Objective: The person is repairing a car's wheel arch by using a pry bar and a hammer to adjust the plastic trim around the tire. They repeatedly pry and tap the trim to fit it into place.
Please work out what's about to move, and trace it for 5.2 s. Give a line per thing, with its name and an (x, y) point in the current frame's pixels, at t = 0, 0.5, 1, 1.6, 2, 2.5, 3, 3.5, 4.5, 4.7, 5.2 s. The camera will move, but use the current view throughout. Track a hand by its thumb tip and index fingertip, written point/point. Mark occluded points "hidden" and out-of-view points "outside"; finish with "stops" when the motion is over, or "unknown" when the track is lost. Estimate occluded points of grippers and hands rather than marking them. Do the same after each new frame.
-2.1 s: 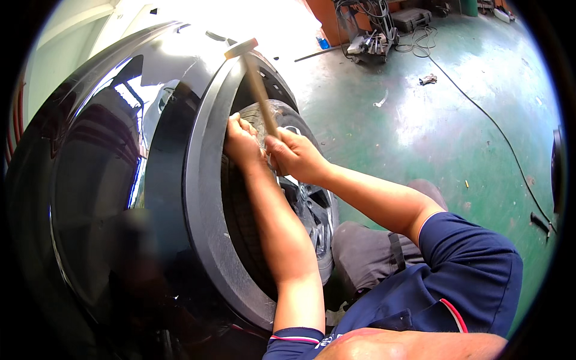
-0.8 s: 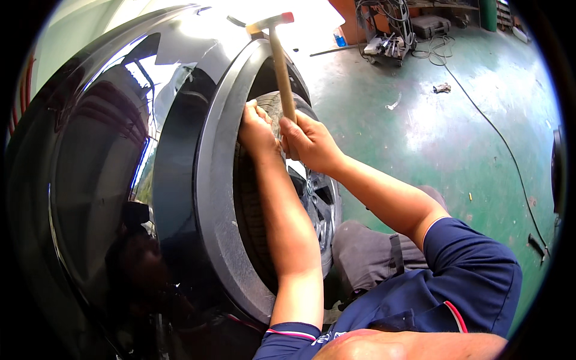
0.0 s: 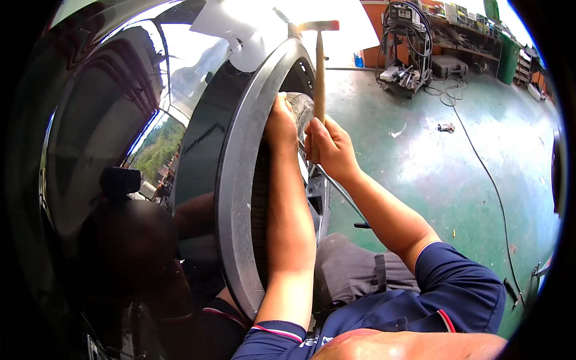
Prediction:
wooden-handled hammer with red and yellow tips: (320, 81) (312, 85) (306, 80) (316, 73) (373, 146) (382, 220) stops
long metal pry bar with black T-handle: (326, 176) (335, 186) (325, 175) (326, 170) (330, 176) (316, 183) (317, 180) (323, 181) stops
right hand: (313, 122)/(307, 134) (311, 130)/(307, 142) (311, 122)/(308, 136) (304, 108)/(298, 122) (373, 172)/(376, 173) (353, 226)/(360, 236) (364, 228)/(366, 232) (367, 230)/(370, 233) (371, 228)/(374, 232) stops

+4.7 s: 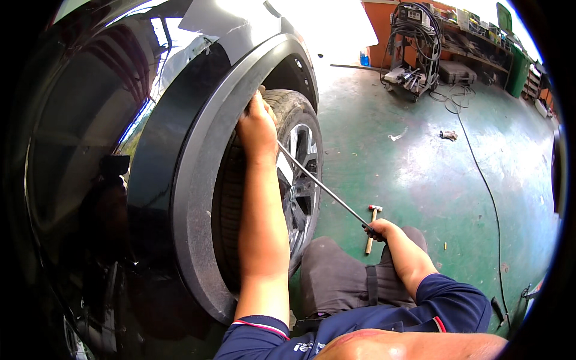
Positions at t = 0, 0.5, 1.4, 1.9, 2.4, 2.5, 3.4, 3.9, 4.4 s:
left hand: (254, 88)/(264, 89) (254, 87)/(265, 89) (254, 87)/(265, 90) (254, 86)/(267, 89) (253, 88)/(262, 91) (253, 89)/(261, 88) (254, 93)/(256, 88) (254, 94)/(262, 105) (255, 92)/(263, 97)
right hand: (364, 229)/(367, 233) (363, 231)/(366, 235) (363, 230)/(363, 234) (368, 224)/(371, 228) (371, 219)/(371, 223) (370, 219)/(372, 224) (367, 224)/(372, 230) (360, 234)/(363, 238) (362, 232)/(365, 235)

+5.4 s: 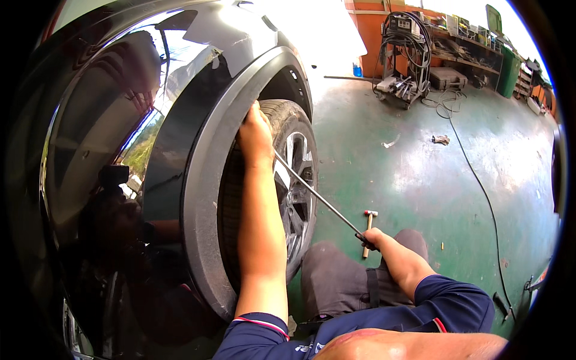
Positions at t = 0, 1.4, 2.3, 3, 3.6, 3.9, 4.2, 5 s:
long metal pry bar with black T-handle: (309, 188) (302, 185) (295, 188) (240, 204) (243, 202) (253, 197) (293, 175) (293, 175)
left hand: (253, 99)/(261, 113) (258, 92)/(260, 106) (268, 115)/(257, 115) (237, 125)/(236, 53) (272, 82)/(264, 36) (270, 86)/(262, 41) (180, 84)/(177, 13) (182, 56)/(153, 3)
right hand: (357, 236)/(362, 241) (346, 240)/(352, 248) (349, 236)/(351, 246) (333, 241)/(335, 247) (333, 242)/(334, 244) (338, 235)/(340, 238) (360, 115)/(366, 109) (325, 18)/(333, 25)

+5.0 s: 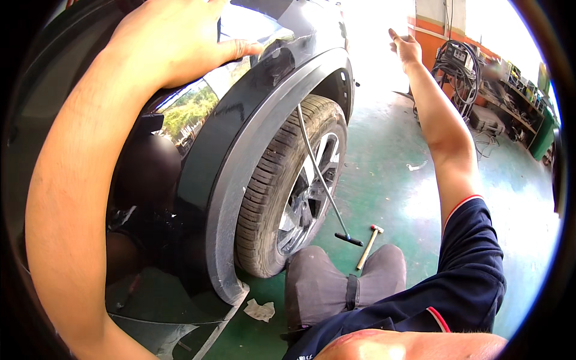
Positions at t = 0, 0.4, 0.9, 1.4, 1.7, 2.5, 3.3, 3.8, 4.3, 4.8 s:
wooden-handled hammer with red and yellow tips: (368, 247) (368, 247) (368, 247) (372, 241) (393, 172) (332, 92) (330, 89) (346, 84) (339, 82) (346, 85)
bright white light panel: (369, 27) (368, 27) (372, 38) (377, 51) stops
right hand: (388, 32)/(394, 40) (414, 65)/(418, 65) (356, 267)/(357, 266) (358, 255)/(360, 256) (389, 185)/(385, 190) (321, 124)/(309, 135) (315, 122)/(311, 134) (322, 111)/(315, 125) stops

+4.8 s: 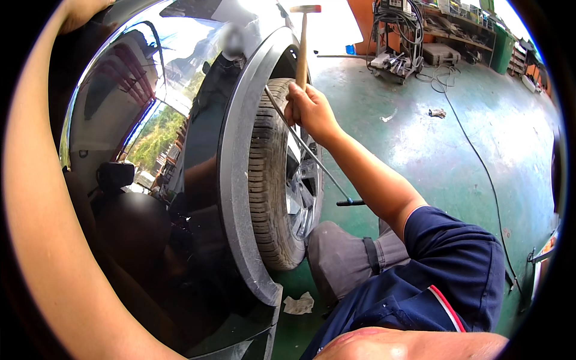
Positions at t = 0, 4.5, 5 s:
wooden-handled hammer with red and yellow tips: (302, 54) (293, 57) (325, 86)
right hand: (290, 85)/(288, 99) (287, 90)/(285, 104) (322, 115)/(320, 128)

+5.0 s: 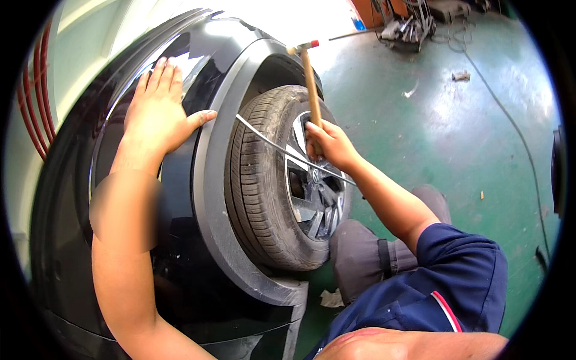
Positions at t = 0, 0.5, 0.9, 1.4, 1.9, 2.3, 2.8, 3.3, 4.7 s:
wooden-handled hammer with red and yellow tips: (311, 90) (371, 145) (374, 153) (317, 91) (253, 82) (248, 92) (250, 96) (239, 105) (264, 42)
left hand: (206, 110)/(174, 63) (252, 77)/(230, 38) (257, 80)/(238, 44) (242, 129)/(217, 76) (246, 123)/(220, 71) (240, 157)/(207, 95) (242, 181)/(198, 120) (243, 173)/(202, 115) (222, 158)/(228, 143)
right hand: (310, 125)/(312, 138) (364, 161)/(361, 171) (366, 169)/(363, 178) (322, 133)/(326, 140) (269, 120)/(277, 121) (265, 131)/(272, 132) (268, 144)/(276, 142) (266, 147)/(274, 144) (293, 82)/(298, 93)

